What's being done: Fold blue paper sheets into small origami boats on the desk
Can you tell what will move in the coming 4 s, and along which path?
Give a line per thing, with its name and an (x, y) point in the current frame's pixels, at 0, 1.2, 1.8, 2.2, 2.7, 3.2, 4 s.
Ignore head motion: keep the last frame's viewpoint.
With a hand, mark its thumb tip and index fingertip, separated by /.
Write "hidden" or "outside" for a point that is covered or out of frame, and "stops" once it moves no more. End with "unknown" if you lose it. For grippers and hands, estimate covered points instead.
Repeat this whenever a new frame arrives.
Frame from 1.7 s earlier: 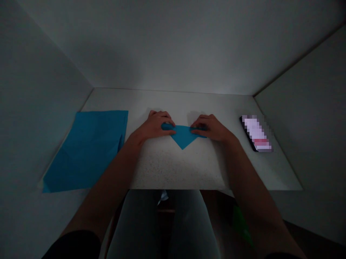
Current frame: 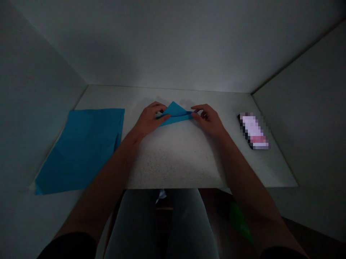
blue origami paper boat: (175, 114) (172, 120) (173, 121) (173, 123) (174, 124) (175, 123) (179, 129)
left hand: (169, 116)/(168, 113) (160, 118)/(156, 112) (159, 119)/(156, 117) (159, 124)/(155, 121) (161, 128)/(156, 122) (162, 129)/(156, 124) (164, 129)/(160, 121)
right hand: (192, 114)/(191, 108) (191, 119)/(193, 118) (191, 120)/(191, 118) (190, 123)/(191, 119) (191, 123)/(193, 121) stops

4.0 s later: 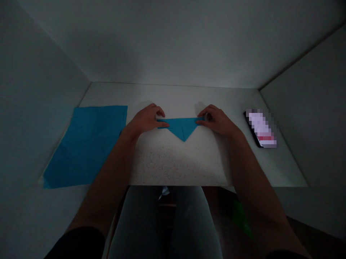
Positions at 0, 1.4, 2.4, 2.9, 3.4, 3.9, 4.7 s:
blue origami paper boat: (182, 127) (183, 119) (180, 116) (183, 117) (188, 121) (196, 123) (190, 113)
left hand: (167, 126)/(163, 118) (165, 113)/(164, 109) (163, 106)/(163, 104) (166, 110)/(167, 108) (169, 122)/(167, 118) (176, 130)/(176, 129) (183, 126)/(182, 124)
right hand: (196, 122)/(198, 118) (203, 111)/(200, 109) (199, 115)/(198, 111) (202, 112)/(199, 109) (204, 109)/(203, 107) (208, 103)/(207, 98) (197, 111)/(193, 107)

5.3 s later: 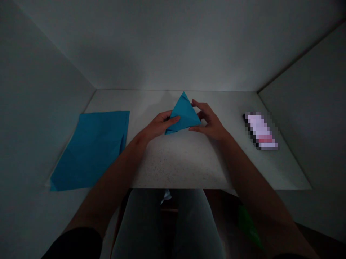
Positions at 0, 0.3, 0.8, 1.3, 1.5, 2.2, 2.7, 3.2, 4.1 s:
blue origami paper boat: (184, 115) (180, 119) (187, 120) (182, 116) (181, 115) (182, 125) stops
left hand: (182, 117)/(182, 117) (180, 115)/(180, 119) (174, 113)/(169, 107) (180, 119)/(175, 103) (177, 117)/(172, 105) (179, 133)/(177, 126) (175, 124)/(174, 123) (172, 119)/(171, 115) (179, 129)/(182, 122)
right hand: (189, 131)/(190, 102) (190, 121)/(188, 111) (195, 112)/(195, 109) (194, 114)/(195, 102) (191, 118)/(193, 104) (189, 126)/(189, 125) (191, 124)/(192, 124) (193, 120)/(193, 117) (190, 122)/(194, 119)

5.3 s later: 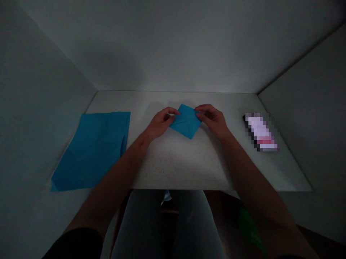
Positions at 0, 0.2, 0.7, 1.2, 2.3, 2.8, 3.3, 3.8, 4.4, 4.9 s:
blue origami paper boat: (186, 121) (183, 120) (186, 119) (187, 119) (185, 124) (184, 117) (183, 118) (185, 119) (185, 108) (187, 117)
left hand: (176, 116)/(178, 114) (172, 111)/(176, 111) (182, 121)/(182, 122) (188, 128)/(191, 122) (183, 130)/(186, 120) (174, 117)/(182, 110) (181, 121)/(178, 111) (178, 111)/(176, 117) (177, 112)/(172, 108) (184, 120)/(178, 122)
right hand: (196, 116)/(195, 111) (192, 124)/(192, 110) (193, 119)/(197, 108) (187, 124)/(193, 101) (185, 127)/(183, 110) (191, 118)/(187, 111) (187, 123)/(188, 111) (194, 112)/(195, 116) (203, 107)/(206, 112) (189, 120)/(195, 121)

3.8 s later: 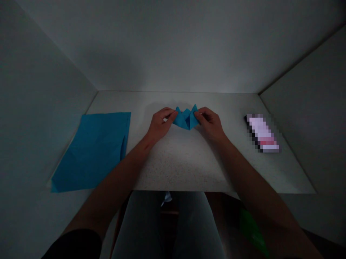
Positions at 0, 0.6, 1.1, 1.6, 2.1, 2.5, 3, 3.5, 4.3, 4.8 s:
blue origami paper boat: (186, 119) (186, 109) (188, 117) (185, 122) (188, 127) (195, 144) (234, 123) stops
blue paper sheet: (94, 149) (94, 149) (94, 149) (94, 149) (94, 149) (94, 149) (94, 149) (100, 149) (151, 160) (170, 163)
left hand: (179, 111)/(177, 117) (178, 113)/(172, 109) (184, 120)/(179, 122) (164, 103)/(168, 112) (168, 109)/(169, 112) (164, 105)/(164, 107) (126, 177)/(123, 159) (109, 187)/(118, 175) (179, 187)/(181, 176) (188, 184)/(186, 171)
right hand: (195, 112)/(196, 116) (204, 108)/(207, 112) (190, 120)/(195, 121) (200, 112)/(195, 126) (206, 119)/(207, 134) (219, 156)/(219, 165) (256, 145)/(254, 153) (232, 161)/(228, 163) (225, 154)/(223, 156) (222, 156)/(222, 155)

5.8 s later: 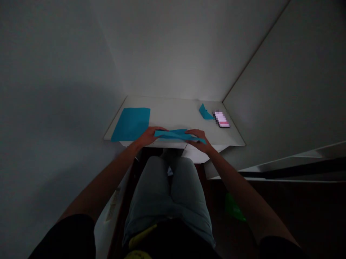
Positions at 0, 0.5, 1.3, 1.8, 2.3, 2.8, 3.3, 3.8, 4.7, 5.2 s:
blue paper sheet: (178, 135) (178, 128) (176, 135) (175, 133) (180, 132) (181, 125) (173, 129) (174, 131) stops
left hand: (164, 134)/(166, 132) (164, 126)/(165, 127) (168, 131)/(168, 126) (168, 130)/(167, 124) (171, 132)/(172, 124) (175, 127)/(174, 129) (168, 130)/(161, 120) (178, 141)/(179, 131) (168, 125)/(162, 118) (172, 142)/(173, 131)
right hand: (186, 141)/(185, 134) (189, 126)/(189, 129) (194, 123)/(190, 121) (179, 131)/(181, 124) (188, 133)/(187, 126) (197, 125)/(198, 118) (190, 128)/(191, 124) (189, 129)/(190, 127) (185, 132)/(180, 131) (180, 143)/(179, 130)

